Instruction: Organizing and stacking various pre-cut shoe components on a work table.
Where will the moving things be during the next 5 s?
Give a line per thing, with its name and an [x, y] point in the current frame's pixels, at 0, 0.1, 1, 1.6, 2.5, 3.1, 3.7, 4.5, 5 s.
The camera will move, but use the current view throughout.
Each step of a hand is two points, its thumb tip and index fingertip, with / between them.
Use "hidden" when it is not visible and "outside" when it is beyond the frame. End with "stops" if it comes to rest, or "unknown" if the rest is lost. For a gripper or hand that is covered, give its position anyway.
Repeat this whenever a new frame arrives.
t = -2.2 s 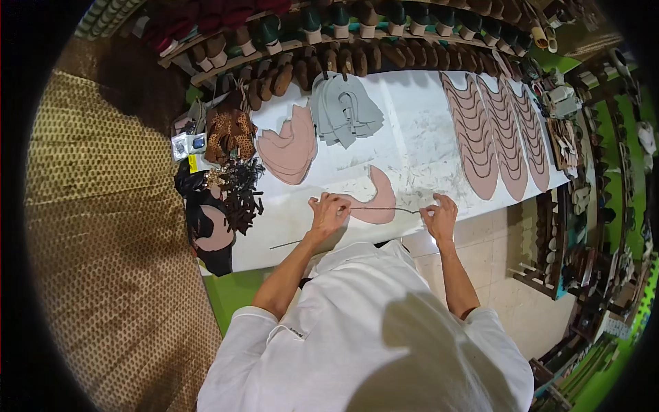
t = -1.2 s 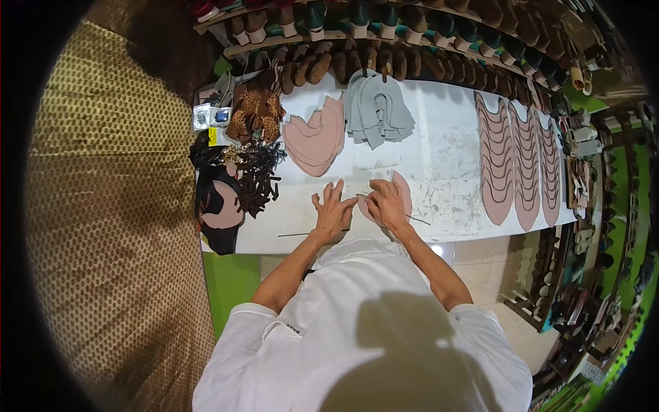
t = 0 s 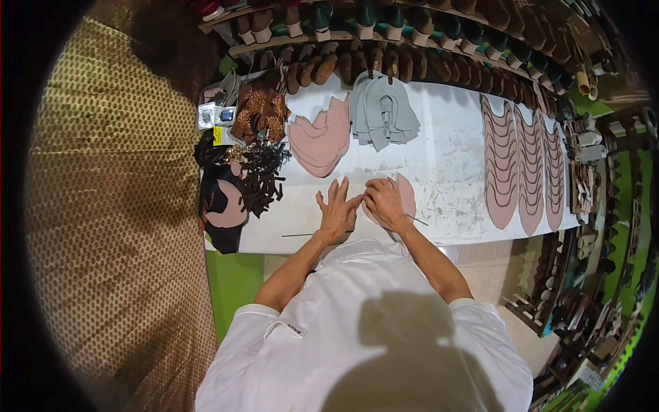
pink curved shoe upper piece: [369, 210] [369, 210] [373, 211] [374, 213] [375, 213] [374, 214] [378, 217] stops
thin black trim strip: [366, 195] [366, 195] [374, 199] [375, 200] [376, 202] [375, 203] [381, 208] stops
left hand: [353, 210]/[362, 200] [353, 210]/[362, 198] [355, 211]/[361, 195] [362, 211]/[367, 198] [363, 212]/[369, 199] [363, 212]/[373, 200] [367, 216]/[375, 204] [368, 216]/[377, 203] [371, 218]/[382, 206]
right hand: [367, 198]/[367, 195] [367, 198]/[368, 194] [381, 204]/[383, 202] [378, 206]/[381, 204] [380, 207]/[382, 205] [378, 208]/[380, 207] [384, 214]/[386, 208] stops

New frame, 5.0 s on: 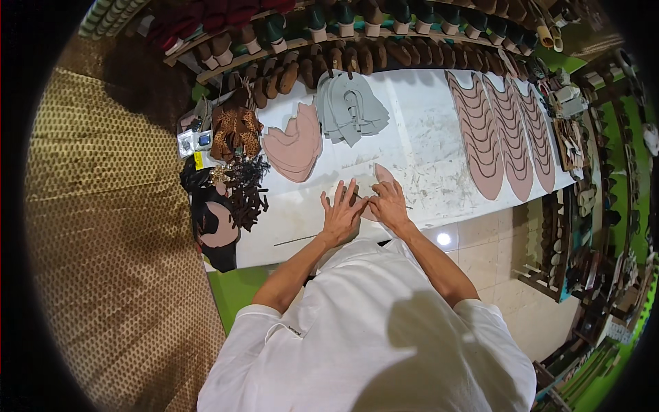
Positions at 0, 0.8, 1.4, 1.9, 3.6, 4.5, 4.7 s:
pink curved shoe upper piece: [369, 212] [377, 213] [380, 211] [383, 211] [387, 206] stops
thin black trim strip: [367, 200] [373, 200] [374, 198] [374, 197] [379, 193] stops
left hand: [358, 213]/[367, 199] [363, 215]/[365, 202] [364, 219]/[366, 202] [369, 218]/[371, 200] [376, 216]/[378, 197] [382, 211]/[380, 194] [382, 209]/[380, 193]
right hand: [371, 204]/[373, 202] [384, 202]/[386, 198] [383, 197]/[384, 195] [383, 195]/[382, 192] [388, 188]/[385, 186] stops

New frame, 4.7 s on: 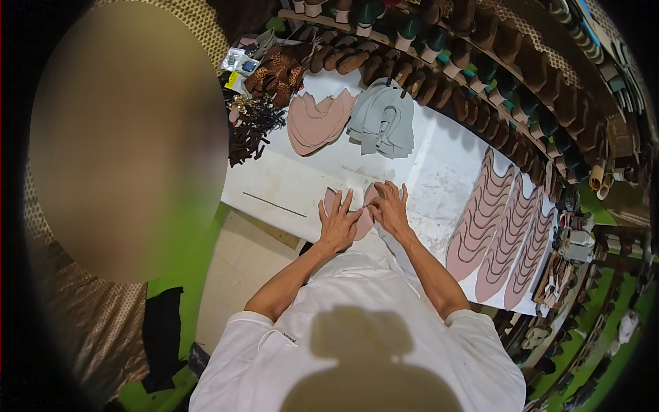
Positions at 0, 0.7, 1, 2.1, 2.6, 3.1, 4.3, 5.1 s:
right hand: [372, 208]/[373, 207] [372, 203]/[371, 201] [371, 201]/[370, 199] [374, 203]/[373, 199] [372, 201]/[375, 197] [369, 196]/[370, 194] [372, 195]/[372, 190] [372, 190]/[376, 187]

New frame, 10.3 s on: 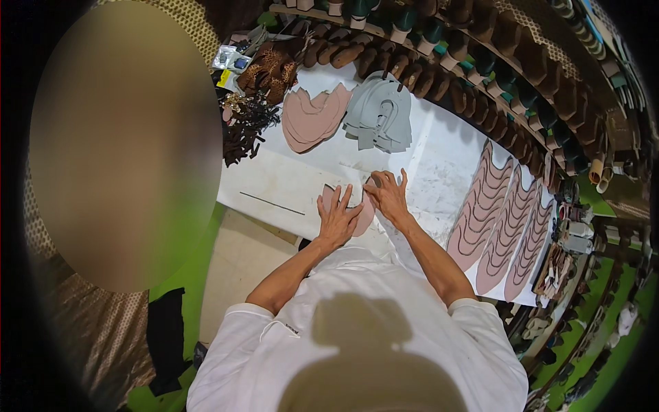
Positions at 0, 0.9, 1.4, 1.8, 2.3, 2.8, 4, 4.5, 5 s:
pink curved shoe upper piece: [364, 219] [353, 221] [345, 222] [342, 218] [353, 220] [366, 227] [454, 277] [450, 272] [454, 276]
thin black trim strip: [361, 200] [351, 207] [343, 204] [343, 204] [351, 207] [365, 216] [459, 267] [455, 261] [459, 266]
left hand: [355, 218]/[363, 207] [344, 221]/[344, 207] [346, 221]/[340, 199] [344, 219]/[331, 190] [327, 201]/[320, 198] [333, 209]/[324, 198] [437, 241]/[434, 238] [430, 235]/[428, 232] [424, 238]/[419, 229]
right hand: [371, 194]/[366, 187] [367, 213]/[361, 206] [356, 219]/[347, 205] [355, 214]/[351, 199] [375, 202]/[377, 199] [382, 212]/[384, 213] [471, 267]/[472, 265] [465, 262]/[466, 262] [465, 257]/[469, 253]

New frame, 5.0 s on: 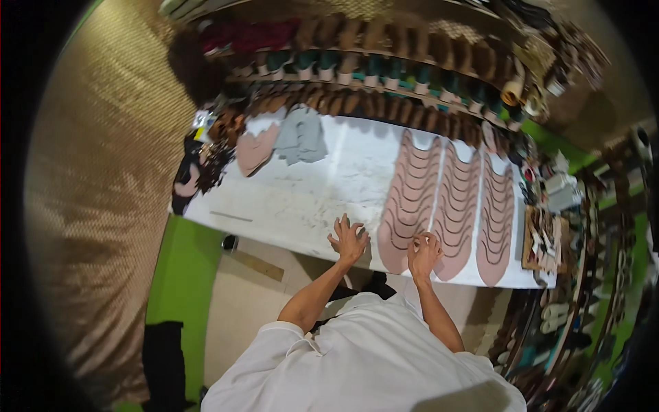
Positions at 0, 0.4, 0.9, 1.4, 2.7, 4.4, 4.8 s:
thin black trim strip: hidden hidden hidden hidden [207, 135] [243, 213] [242, 217]
left hand: [366, 235]/[360, 228] [289, 245]/[284, 238] [235, 244]/[231, 239] [223, 236]/[220, 230] [206, 143]/[217, 135] [223, 210]/[224, 208] [221, 216]/[221, 214]
right hand: [411, 242]/[415, 238] [332, 233]/[335, 231] [274, 237]/[278, 234] [255, 192]/[256, 188] [208, 131]/[208, 134] [263, 219]/[267, 218] [265, 224]/[270, 223]

